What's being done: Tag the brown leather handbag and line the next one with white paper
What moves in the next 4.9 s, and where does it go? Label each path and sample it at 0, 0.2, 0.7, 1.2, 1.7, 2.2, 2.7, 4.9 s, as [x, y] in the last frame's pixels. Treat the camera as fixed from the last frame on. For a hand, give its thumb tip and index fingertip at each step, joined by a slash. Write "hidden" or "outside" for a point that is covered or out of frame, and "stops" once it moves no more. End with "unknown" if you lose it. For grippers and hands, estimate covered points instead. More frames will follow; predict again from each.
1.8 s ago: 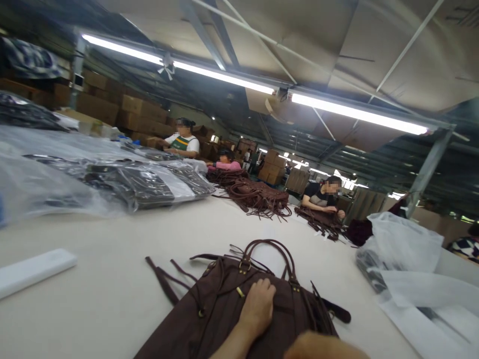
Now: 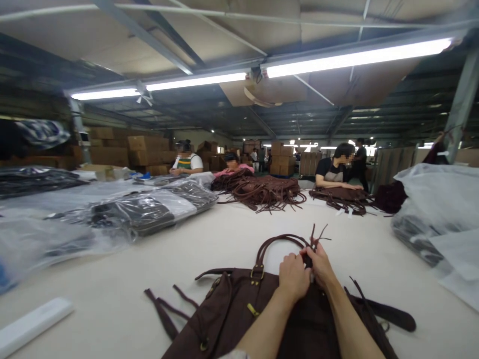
left hand: [308, 271]/[304, 265] [306, 267]/[308, 270] [298, 259]/[305, 267] [313, 277]/[316, 273] [296, 260]/[299, 262] [284, 252]/[286, 256] [284, 247]/[286, 247] unknown
right hand: [306, 246]/[307, 242] [319, 242]/[318, 249] [314, 255]/[312, 251] [311, 255]/[312, 248] [324, 250]/[310, 250] [312, 259]/[320, 251] [308, 233]/[306, 232] unknown

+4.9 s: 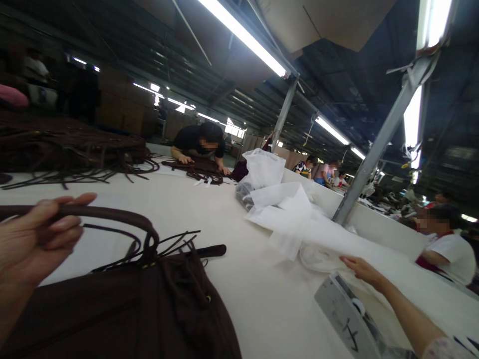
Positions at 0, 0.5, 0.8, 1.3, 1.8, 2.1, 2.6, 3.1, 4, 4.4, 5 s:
small white paper tag: hidden hidden [313, 256] [245, 248] [10, 298] [9, 289] [28, 253] outside outside outside outside

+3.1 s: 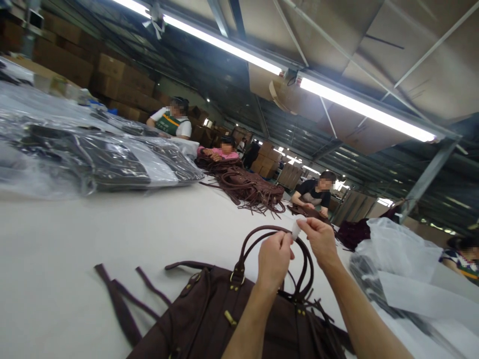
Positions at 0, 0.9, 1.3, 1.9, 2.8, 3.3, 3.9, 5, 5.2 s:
small white paper tag: [295, 231] [297, 240] [299, 241] [296, 237] [293, 239] [292, 243] [292, 244] [289, 243] [296, 231]
left hand: [292, 235]/[295, 246] [296, 239]/[301, 245] [296, 239]/[297, 245] [294, 238]/[295, 240] [291, 240]/[296, 233] [289, 236]/[292, 241] [287, 239]/[291, 240] [285, 239]/[292, 241] [285, 242]/[293, 234]
right hand: [300, 221]/[300, 231] [301, 231]/[298, 234] [308, 233]/[303, 236] [297, 235]/[306, 228] [293, 233]/[300, 234] [293, 235]/[297, 235] [297, 237]/[301, 236] [296, 218]/[299, 223] [303, 209]/[305, 212]

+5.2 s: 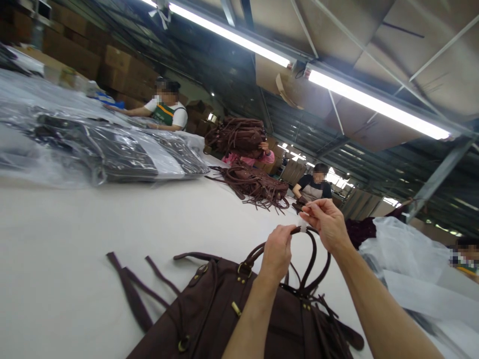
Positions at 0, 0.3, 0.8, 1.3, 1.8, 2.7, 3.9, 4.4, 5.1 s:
brown leather handbag: [243, 314] [246, 318] [243, 324] [245, 318] [239, 322] [241, 330] [244, 333] [238, 348] outside
small white paper tag: [303, 226] [311, 215] hidden hidden hidden hidden hidden hidden hidden
long white paper strip: hidden hidden hidden hidden [275, 276] [273, 276] [281, 269] [282, 344] outside
left hand: [291, 237]/[299, 229] [275, 241]/[285, 225] [268, 248]/[274, 247] [274, 253]/[269, 266] [272, 255]/[267, 261] [271, 255]/[266, 255] [265, 236]/[266, 240] [271, 234]/[272, 240] outside
right hand: [311, 204]/[313, 207] [320, 195]/[321, 197] [280, 275]/[281, 282] [286, 268]/[290, 280] [280, 252]/[280, 273] [280, 271]/[283, 275] [298, 252]/[285, 258] outside outside

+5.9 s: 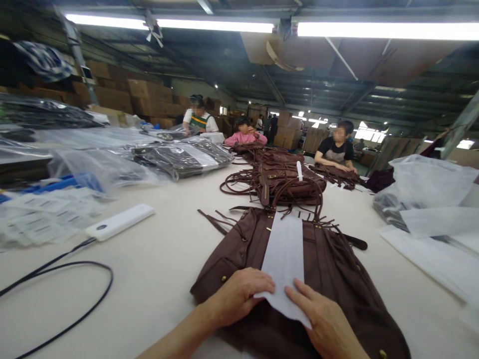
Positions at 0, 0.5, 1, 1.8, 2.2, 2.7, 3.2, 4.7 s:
brown leather handbag: [292, 279] [292, 279] [292, 280] [292, 284] [294, 286] [290, 271] [293, 265] [286, 259]
long white paper strip: [286, 261] [286, 266] [285, 268] [302, 249] stops
left hand: [265, 299]/[279, 296] [262, 298]/[280, 290] [256, 303]/[272, 290] [265, 307]/[260, 297] [276, 326]/[273, 297] [279, 295]/[279, 273] [284, 288]/[282, 265] [275, 273]/[270, 280]
right hand: [316, 315]/[287, 290] [311, 316]/[290, 290] [314, 356]/[311, 316] outside/[322, 320] outside/[338, 327] [331, 307]/[332, 299] [305, 291]/[303, 270] [388, 322]/[347, 299]

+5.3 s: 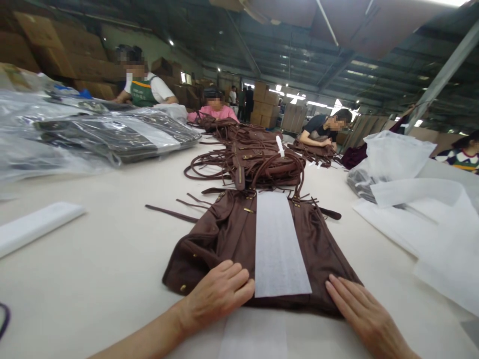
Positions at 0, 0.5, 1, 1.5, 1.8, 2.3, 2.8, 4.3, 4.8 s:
brown leather handbag: [262, 254] [253, 254] [259, 254] [257, 253] [250, 247] [252, 254] [257, 260] [274, 263] [272, 262]
left hand: [248, 285]/[252, 286] [246, 295]/[256, 291] [260, 285]/[259, 284] [260, 297]/[269, 295] [286, 294]/[279, 297] [290, 325]/[312, 294] [282, 336]/[301, 301] [183, 295]/[186, 256] [170, 293]/[190, 268]
right hand: [352, 309]/[330, 290] [358, 287]/[336, 278] [295, 281]/[296, 283] [329, 316]/[307, 295] [328, 319]/[313, 280] [332, 261]/[319, 245] [312, 275]/[314, 251] unknown

